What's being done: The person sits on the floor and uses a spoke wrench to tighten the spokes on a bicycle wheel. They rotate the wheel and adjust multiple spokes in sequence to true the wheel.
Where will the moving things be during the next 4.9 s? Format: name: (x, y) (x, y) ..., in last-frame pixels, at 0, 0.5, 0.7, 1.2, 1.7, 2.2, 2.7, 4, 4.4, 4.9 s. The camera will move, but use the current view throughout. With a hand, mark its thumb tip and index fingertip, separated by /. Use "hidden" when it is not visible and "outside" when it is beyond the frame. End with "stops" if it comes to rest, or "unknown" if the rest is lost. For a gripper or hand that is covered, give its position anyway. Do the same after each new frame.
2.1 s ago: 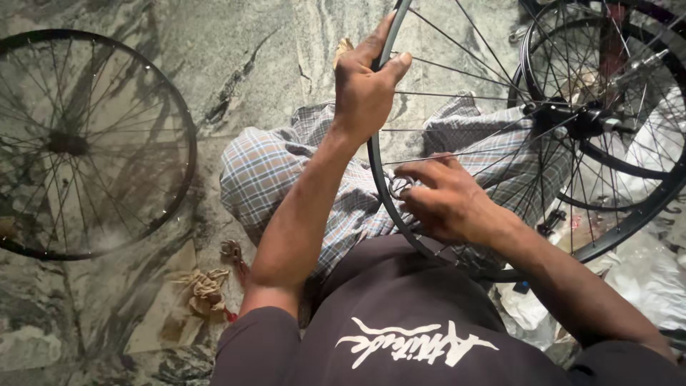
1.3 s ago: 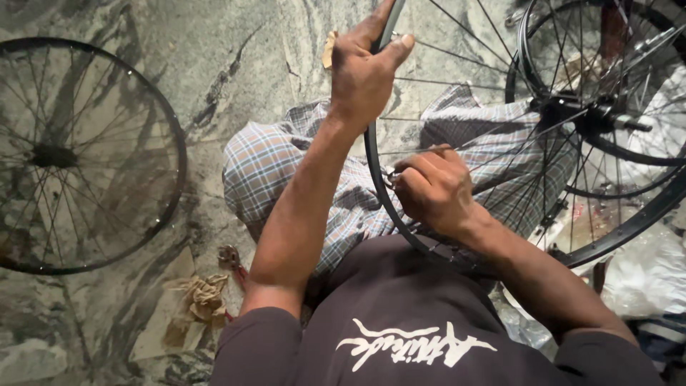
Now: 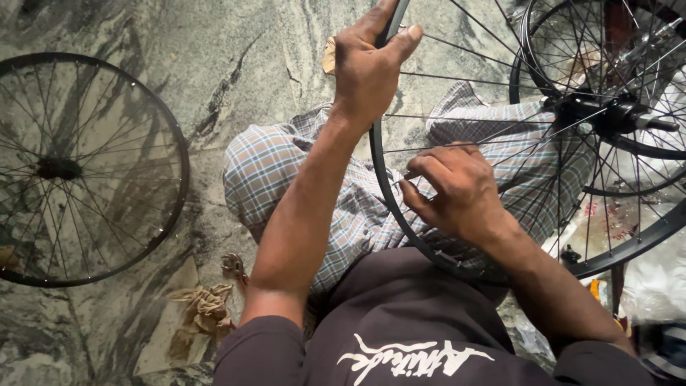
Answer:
small round metal spoke wrench: (409, 177) (419, 171) (414, 167) (436, 184) (430, 203) (422, 206) (442, 186) (403, 188) (398, 195) (396, 198)
left hand: (417, 29)/outside (418, 22)/(411, 27) (420, 23)/(413, 24) (412, 19)/(404, 44) (410, 24)/(403, 39) (414, 27)/outside (415, 31)/outside (406, 31)/outside (410, 36)/outside (410, 32)/outside
right hand: (402, 184)/(411, 171) (420, 180)/(424, 167) (419, 185)/(420, 167) (437, 203)/(447, 186) (427, 215)/(433, 198) (420, 213)/(429, 200) (443, 188)/(444, 175) (414, 211)/(403, 190) (407, 206)/(400, 195) (399, 212)/(404, 203)

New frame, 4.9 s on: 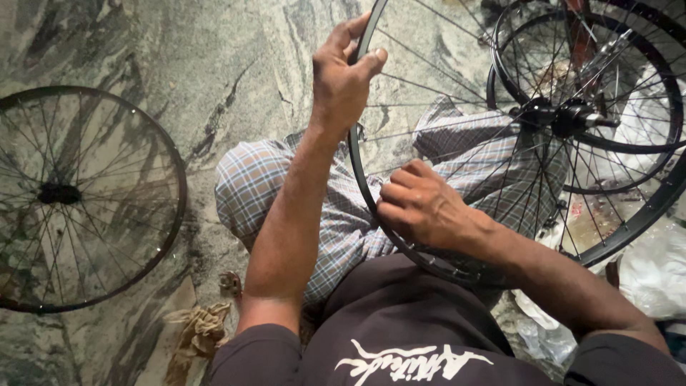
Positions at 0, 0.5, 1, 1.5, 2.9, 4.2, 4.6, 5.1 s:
black spoked bicycle wheel: (552, 117) (545, 119) (571, 138) (580, 139) (549, 125) (529, 108) (531, 102) (542, 106)
small round metal spoke wrench: (382, 205) (380, 207) hidden hidden (388, 193) (385, 191) (392, 194) (397, 194)
left hand: (382, 51)/(373, 14) (339, 36)/(362, 54) (397, 212)/(398, 203) (426, 236)/(435, 212) (378, 194)/(371, 199) (394, 58)/(379, 24) (392, 53)/(380, 36) (398, 69)/(375, 23)
right hand: (385, 217)/(389, 208) (384, 211)/(383, 204) (403, 222)/(394, 208) (410, 227)/(403, 216) (399, 205)/(395, 185) (397, 206)/(386, 192) (400, 205)/(379, 178) (407, 191)/(402, 181)

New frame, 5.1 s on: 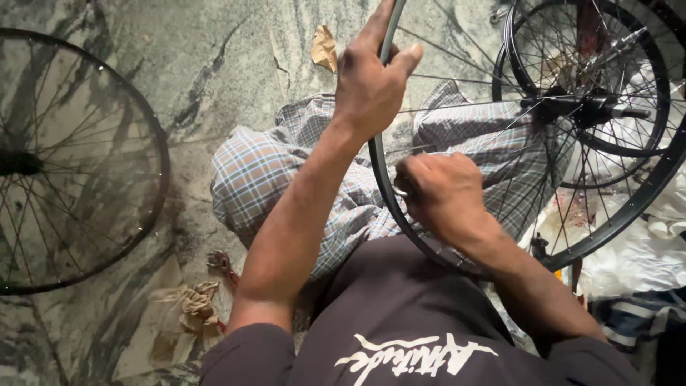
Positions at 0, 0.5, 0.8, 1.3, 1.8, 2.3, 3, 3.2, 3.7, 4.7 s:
small round metal spoke wrench: (400, 188) (401, 185) (395, 182) (400, 188) (405, 189) (407, 190) (409, 183) (408, 184) (422, 181) (408, 191)
right hand: (411, 185)/(407, 174) (411, 200)/(399, 171) (403, 176)/(401, 165) (406, 206)/(397, 176) (408, 208)/(402, 175) (403, 207)/(394, 172) (407, 191)/(419, 180) (407, 193)/(419, 181) (425, 193)/(426, 177) (428, 218)/(414, 202)

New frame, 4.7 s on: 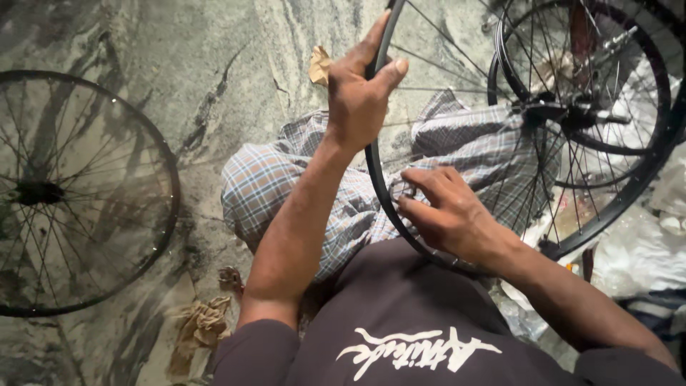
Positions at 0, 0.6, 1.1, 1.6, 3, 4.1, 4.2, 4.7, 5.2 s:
small round metal spoke wrench: (404, 192) (403, 193) (401, 189) (426, 175) (409, 187) (402, 193) (403, 192) (396, 196) (395, 204)
right hand: (424, 218)/(410, 203) (419, 210)/(411, 201) (408, 208)/(398, 182) (424, 188)/(435, 176) (421, 196)/(413, 181) (401, 191)/(405, 190) (409, 213)/(406, 204) (406, 210)/(388, 188) (405, 220)/(407, 212)

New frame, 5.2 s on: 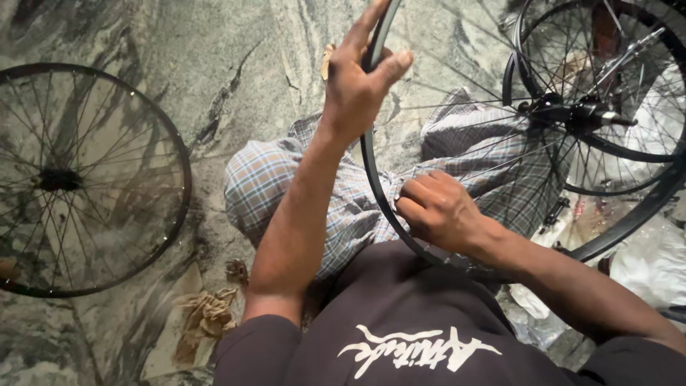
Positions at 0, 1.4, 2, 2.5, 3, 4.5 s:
small round metal spoke wrench: (399, 199) (400, 188) (396, 187) (399, 185) (398, 187) (416, 180)
right hand: (409, 216)/(410, 208) (398, 208)/(390, 183) (410, 202)/(396, 174) (404, 192)/(403, 167) (410, 194)/(394, 171) (415, 196)/(420, 184)

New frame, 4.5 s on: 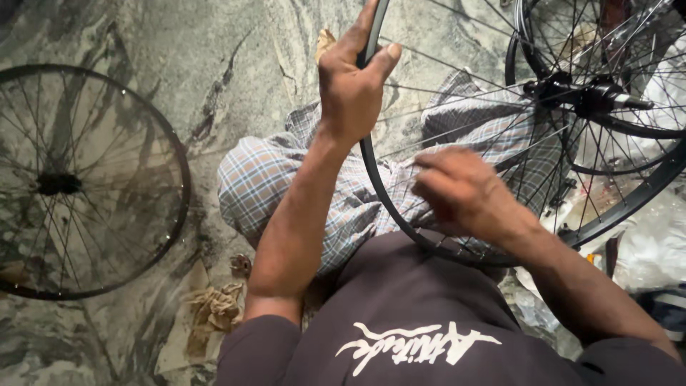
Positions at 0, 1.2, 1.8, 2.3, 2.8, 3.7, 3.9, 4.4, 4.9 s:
small round metal spoke wrench: (415, 177) (414, 148) (387, 174) (387, 174) (385, 173) (391, 173) stops
right hand: (414, 194)/(418, 181) (418, 161)/(427, 154) (386, 164)/(388, 156) (401, 186)/(385, 161) (397, 164)/(397, 162) (397, 179)/(395, 155) (392, 161)/(397, 154) (411, 203)/(400, 185) (389, 195)/(385, 173)

